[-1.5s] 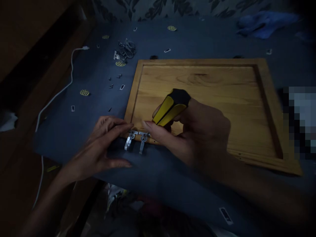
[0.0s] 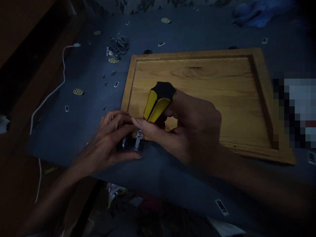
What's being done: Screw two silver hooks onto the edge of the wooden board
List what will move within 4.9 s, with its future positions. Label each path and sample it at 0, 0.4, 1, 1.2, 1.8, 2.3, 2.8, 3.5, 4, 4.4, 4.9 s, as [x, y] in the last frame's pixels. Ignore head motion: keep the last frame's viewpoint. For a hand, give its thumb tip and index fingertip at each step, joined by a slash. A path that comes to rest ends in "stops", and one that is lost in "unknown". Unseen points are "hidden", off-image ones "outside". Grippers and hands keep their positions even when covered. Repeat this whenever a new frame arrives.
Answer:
yellow and black screwdriver: [155, 109] [155, 110] [181, 75] [163, 90] hidden hidden hidden [151, 106] stops
small dark screw: [104, 108] [104, 108] [104, 108] [104, 108] [104, 108] hidden hidden [125, 123] [137, 135] stops
left hand: [142, 155]/[144, 128] [142, 153]/[144, 131] [141, 154]/[142, 131] [140, 153]/[143, 131] [145, 156]/[143, 133] [146, 156]/[141, 137] [145, 156]/[144, 133] [143, 152]/[142, 133] [144, 153]/[140, 136] [143, 154]/[144, 134] [143, 153]/[143, 133]
right hand: [133, 113]/[141, 118] [134, 112]/[137, 116] [147, 87]/[160, 91] [146, 96]/[162, 100] [120, 101]/[123, 108] [109, 107]/[113, 112] [107, 110]/[111, 113] [117, 124]/[127, 121] [137, 134]/[136, 136] [139, 135]/[136, 137] [140, 137]/[136, 137]

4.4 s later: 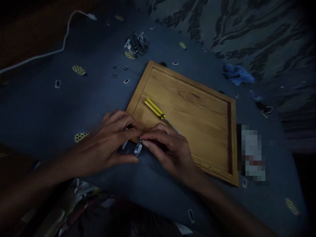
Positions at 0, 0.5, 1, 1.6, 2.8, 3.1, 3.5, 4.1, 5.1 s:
yellow and black screwdriver: [160, 115] [160, 115] [160, 115] [158, 113] [195, 125] [193, 126] [193, 130] [178, 128] [179, 132]
right hand: [142, 140]/[138, 141] [142, 142]/[137, 141] [141, 142]/[137, 142] [157, 129]/[153, 121] [179, 127]/[186, 123] [177, 128]/[183, 125] [168, 135]/[179, 130] [152, 144]/[168, 133] [156, 156]/[166, 141]

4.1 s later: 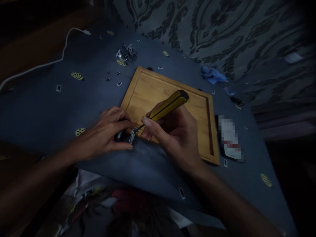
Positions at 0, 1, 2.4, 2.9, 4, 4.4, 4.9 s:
yellow and black screwdriver: [160, 113] [162, 114] [167, 111] [172, 109] [141, 108] [142, 110] [163, 100]
right hand: [139, 119]/[153, 116] [140, 123]/[150, 120] [144, 115]/[156, 116] [149, 112]/[159, 114] [124, 115]/[143, 115] [127, 121]/[142, 121] [148, 98]/[160, 105]

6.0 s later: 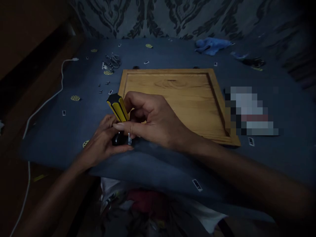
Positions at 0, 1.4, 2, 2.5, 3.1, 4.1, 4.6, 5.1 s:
yellow and black screwdriver: [122, 115] [131, 104] [128, 109] [126, 110] [125, 114] [128, 112] [126, 115] [128, 113]
left hand: [134, 146]/[130, 132] [135, 146]/[132, 131] [135, 145]/[134, 129] [135, 147]/[134, 128] [134, 146]/[131, 129] [135, 147]/[134, 126] [135, 146]/[130, 131] [135, 145]/[133, 127]
right hand: [108, 127]/[125, 120] [117, 108]/[136, 108] [115, 117]/[129, 113] [116, 119]/[129, 115] [113, 124]/[130, 120] [117, 121]/[126, 118] [116, 125]/[129, 123] [116, 123]/[126, 123]

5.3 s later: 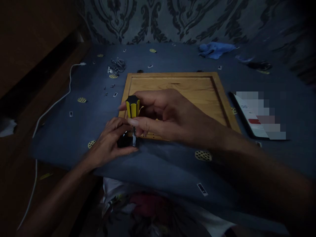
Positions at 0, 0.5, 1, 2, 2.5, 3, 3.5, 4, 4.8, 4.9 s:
yellow and black screwdriver: [133, 113] [132, 113] [137, 108] [137, 112] [141, 104] [138, 109] [136, 113] [132, 117] [135, 116] [143, 103]
right hand: [125, 123]/[135, 126] [123, 124]/[135, 127] [121, 114]/[138, 116] [127, 117]/[131, 118] [126, 109]/[134, 109] [121, 117]/[136, 116] [123, 119]/[135, 120] [123, 125]/[137, 127] [119, 122]/[139, 120] [119, 114]/[137, 107]

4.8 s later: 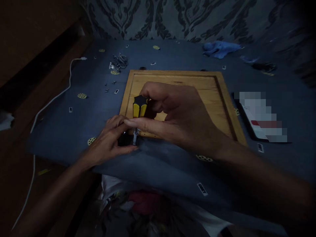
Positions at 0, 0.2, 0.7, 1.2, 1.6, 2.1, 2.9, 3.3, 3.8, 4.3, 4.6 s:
yellow and black screwdriver: [139, 113] [148, 99] [142, 106] [139, 115] [148, 103] [151, 96] [138, 107] [137, 108] [138, 108] [134, 111] [129, 110]
left hand: [139, 144]/[139, 127] [139, 144]/[138, 129] [139, 145]/[138, 128] [139, 144]/[139, 128] [140, 145]/[138, 130] [131, 146]/[129, 122] [127, 144]/[127, 126] stops
right hand: [121, 118]/[143, 117] [123, 109]/[141, 103] [126, 110]/[146, 112] [126, 121]/[139, 125] [123, 110]/[147, 111] [126, 104]/[153, 106] [123, 111]/[136, 110] [122, 111]/[133, 110] [121, 114]/[132, 112] [120, 116]/[131, 115] [113, 115]/[128, 113]

